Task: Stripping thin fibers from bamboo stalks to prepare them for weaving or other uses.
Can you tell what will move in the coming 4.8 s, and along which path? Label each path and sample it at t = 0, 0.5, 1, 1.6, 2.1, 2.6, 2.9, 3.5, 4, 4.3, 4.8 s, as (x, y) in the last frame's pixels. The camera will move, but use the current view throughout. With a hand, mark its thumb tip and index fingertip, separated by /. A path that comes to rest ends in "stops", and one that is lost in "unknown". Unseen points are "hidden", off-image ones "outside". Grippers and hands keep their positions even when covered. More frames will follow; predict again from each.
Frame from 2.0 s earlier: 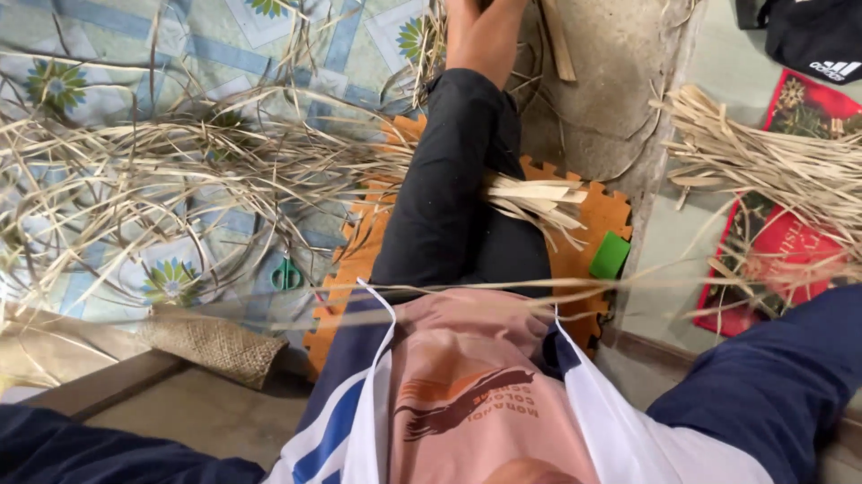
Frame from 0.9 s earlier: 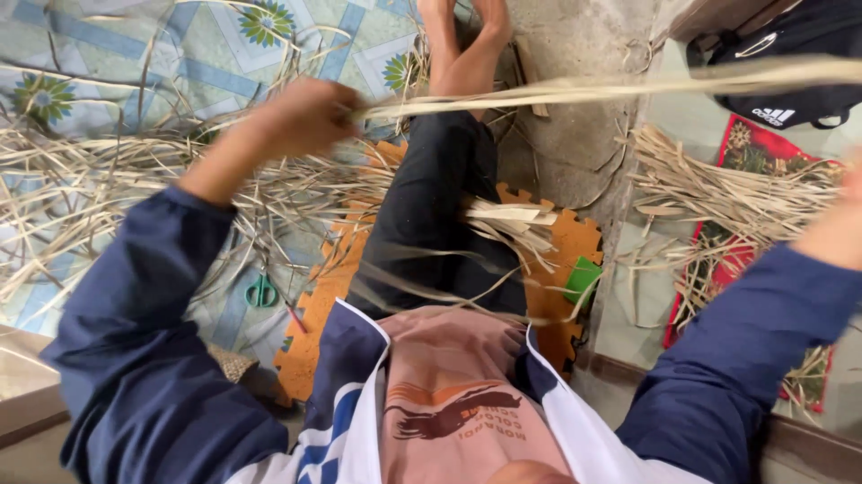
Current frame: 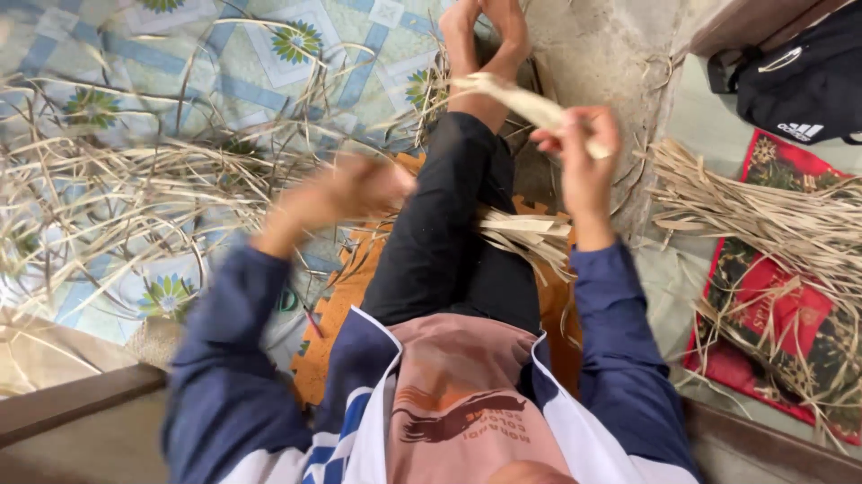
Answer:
flat bamboo scraper stick: hidden (452, 195) (452, 206) (437, 196) (478, 225) (492, 237) (500, 247) (427, 225) (497, 232) (494, 230) (463, 212)
small bunch of long bamboo strips: (519, 102) (438, 216) (434, 205) (420, 204) (439, 215) (426, 237) (431, 251) (437, 232) (458, 226) (456, 225) (470, 219)
left hand: (461, 121)/(442, 117) (443, 204)/(441, 233) (454, 222)/(444, 230) (439, 212)/(443, 223) (477, 243)/(471, 265) (495, 251)/(483, 263) (499, 260)/(487, 274) (432, 237)/(432, 262) (489, 241)/(482, 268) (488, 243)/(482, 269) (454, 219)/(451, 247)
right hand: (572, 115)/(574, 110) (542, 324)/(529, 273) outside (498, 272)/(510, 240) (479, 255)/(481, 263) (500, 253)/(491, 265) (504, 251)/(495, 256) (563, 251)/(551, 253) (504, 249)/(503, 248) (497, 246)/(490, 251) (544, 258)/(542, 256)

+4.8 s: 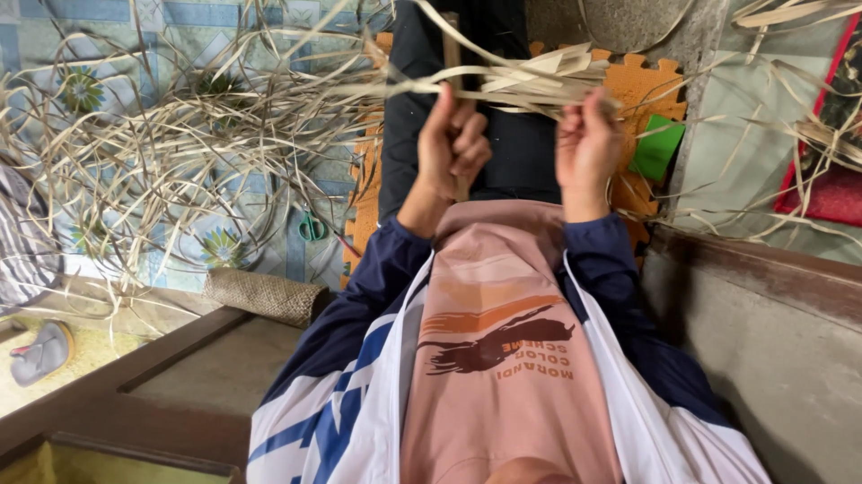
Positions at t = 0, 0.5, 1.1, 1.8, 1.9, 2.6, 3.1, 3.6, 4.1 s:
flat bamboo scraper stick: (454, 78) (354, 123) (513, 112) (519, 70) (513, 72) (440, 85) (345, 102) (499, 93) (504, 57)
small bunch of long bamboo strips: (471, 81) (501, 29) (497, 43) (464, 69) (465, 61) (488, 89) (484, 28) (457, 57) (449, 70)
left hand: (444, 92)/(452, 131) (349, 113)/(365, 121) (509, 132)/(489, 159) (506, 95)/(511, 134) (502, 94)/(505, 132) (412, 87)/(425, 137) (319, 99)/(352, 135) (486, 117)/(477, 147) (488, 79)/(486, 136)
right hand: (590, 99)/(588, 97) (676, 74)/(651, 72) (573, 85)/(560, 106) (548, 96)/(529, 121) (536, 102)/(529, 137) (637, 80)/(619, 99) (632, 44)/(618, 72) (545, 69)/(543, 72) (548, 78)/(539, 95)

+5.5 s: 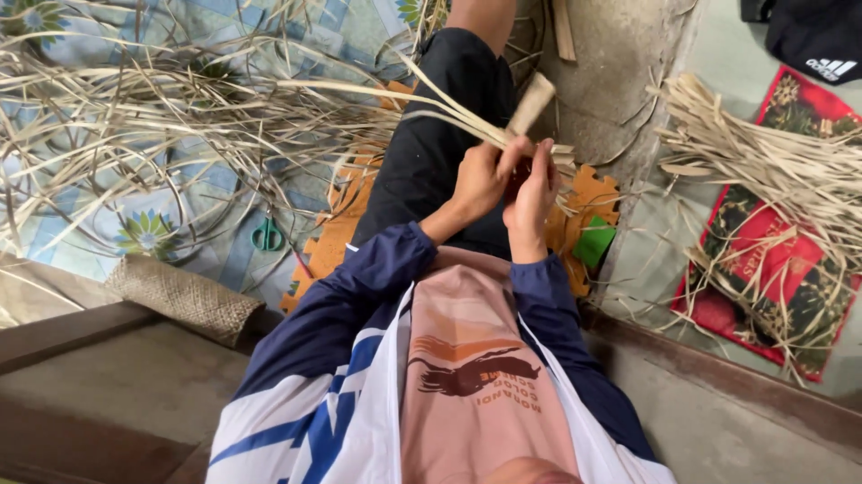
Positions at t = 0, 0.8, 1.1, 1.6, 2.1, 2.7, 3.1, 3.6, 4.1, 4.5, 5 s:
flat bamboo scraper stick: (525, 114) (533, 176) (435, 130) (372, 153) (477, 95) (478, 107) (429, 88) (465, 106) (497, 122) (507, 135) (520, 113)
small bunch of long bamboo strips: (455, 114) (451, 151) (419, 154) (431, 59) (428, 99) (421, 119) (500, 113) (523, 98) (513, 67) (499, 84) (469, 108)
left hand: (526, 143)/(516, 163) (513, 196)/(489, 209) (419, 165)/(407, 198) (331, 111)/(367, 152) (466, 118)/(475, 148) (476, 127)/(493, 151) (410, 91)/(406, 135) unknown
right hand: (550, 144)/(523, 156) (555, 53)/(536, 84) (630, 67)/(612, 84) (580, 96)/(558, 88) (530, 119)/(509, 119) (517, 131)/(500, 132) (626, 131)/(620, 127) (625, 125)/(615, 126) (573, 98)/(561, 95) (554, 122)/(543, 124) (540, 131)/(533, 145)

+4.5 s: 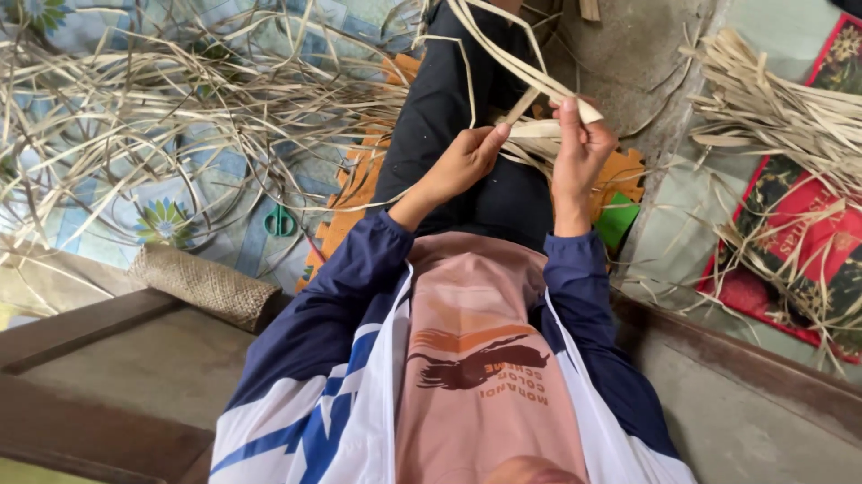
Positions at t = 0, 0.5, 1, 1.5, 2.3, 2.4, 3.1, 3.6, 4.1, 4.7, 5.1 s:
flat bamboo scraper stick: (516, 113) (528, 90) (493, 71) (226, 71) (515, 106) (514, 109) (504, 88) (358, 85) (293, 58) (552, 67) (555, 82)
small bunch of long bamboo strips: (505, 56) (472, 86) (485, 91) (526, 68) (482, 58) (487, 66) (459, 91) (518, 106) (548, 76) (472, 73) (451, 83)
left hand: (505, 126)/(492, 163) (518, 108)/(512, 148) (474, 77)/(471, 132) outside (503, 128)/(496, 161) (506, 131)/(494, 163) (503, 112)/(494, 157) (325, 84)/(339, 150) (285, 73)/(310, 78) (543, 77)/(540, 125) (566, 113)/(560, 125)
right hand: (567, 99)/(554, 101) (551, 109)/(543, 125) (606, 96)/(593, 98) (756, 125)/(733, 130) (590, 75)/(579, 66) (584, 83)/(574, 74) (535, 124)/(523, 130) (707, 116)/(691, 124) (736, 90)/(724, 93) (585, 97)/(566, 105) (580, 102)/(559, 110)

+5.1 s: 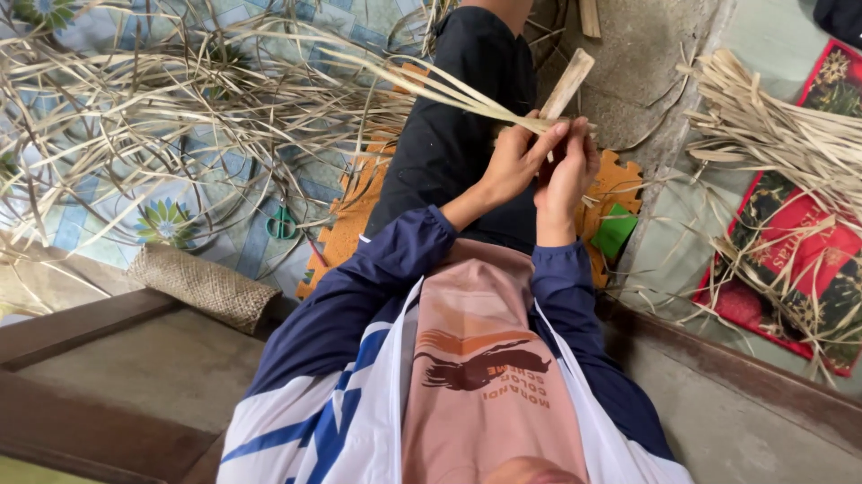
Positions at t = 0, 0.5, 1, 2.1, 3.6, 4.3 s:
flat bamboo scraper stick: (559, 97) (540, 108) (525, 126) (501, 120) (226, 41) (500, 126)
small bunch of long bamboo strips: (458, 97) (458, 114) (493, 127) (476, 137) (578, 104) (512, 115)
left hand: (570, 127)/(564, 138) (545, 129)/(543, 166) (515, 131)/(507, 175) (490, 146)/(479, 181) (188, 13)/(233, 39) (499, 144)/(487, 179)
right hand: (583, 117)/(563, 124) (578, 124)/(561, 138) (647, 135)/(627, 148) (510, 158)/(511, 143) (644, 143)/(634, 146) (557, 145)/(551, 146)

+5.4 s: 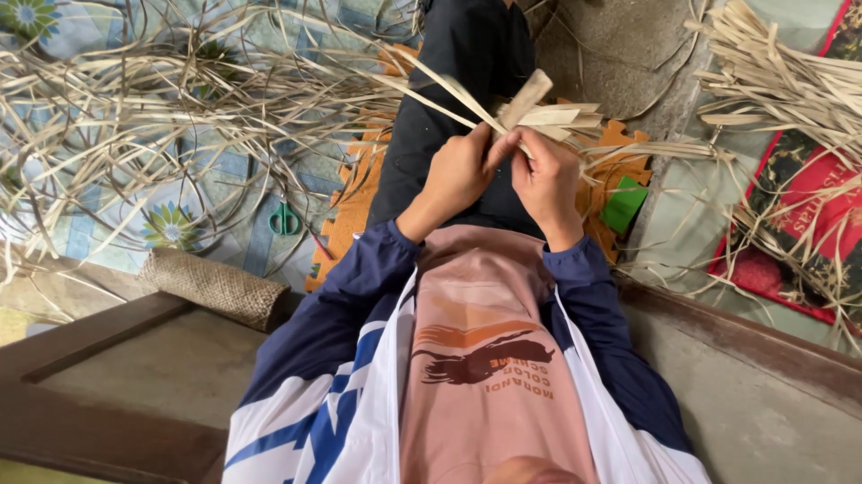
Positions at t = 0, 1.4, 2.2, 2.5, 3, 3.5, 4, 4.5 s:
flat bamboo scraper stick: (519, 108) (210, 8) (535, 133) (531, 129) (528, 98) (201, 67) (527, 136) (551, 109)
small bunch of long bamboo strips: (471, 110) (566, 78) (520, 97) (520, 84) (486, 91) (521, 101) (550, 53) (521, 84)
left hand: (514, 138)/(487, 156) (204, 36)/(235, 43) (520, 149)/(506, 183) (518, 138)/(508, 178) (507, 101)/(499, 142) outside/(184, 35) (525, 139)/(505, 176) (547, 111)/(530, 153)
right hand: (509, 138)/(508, 136) (643, 84)/(630, 96) (591, 85)/(587, 90) (571, 95)/(568, 96) (535, 121)/(537, 131) (646, 127)/(646, 136) (587, 107)/(586, 107) (552, 131)/(552, 140)

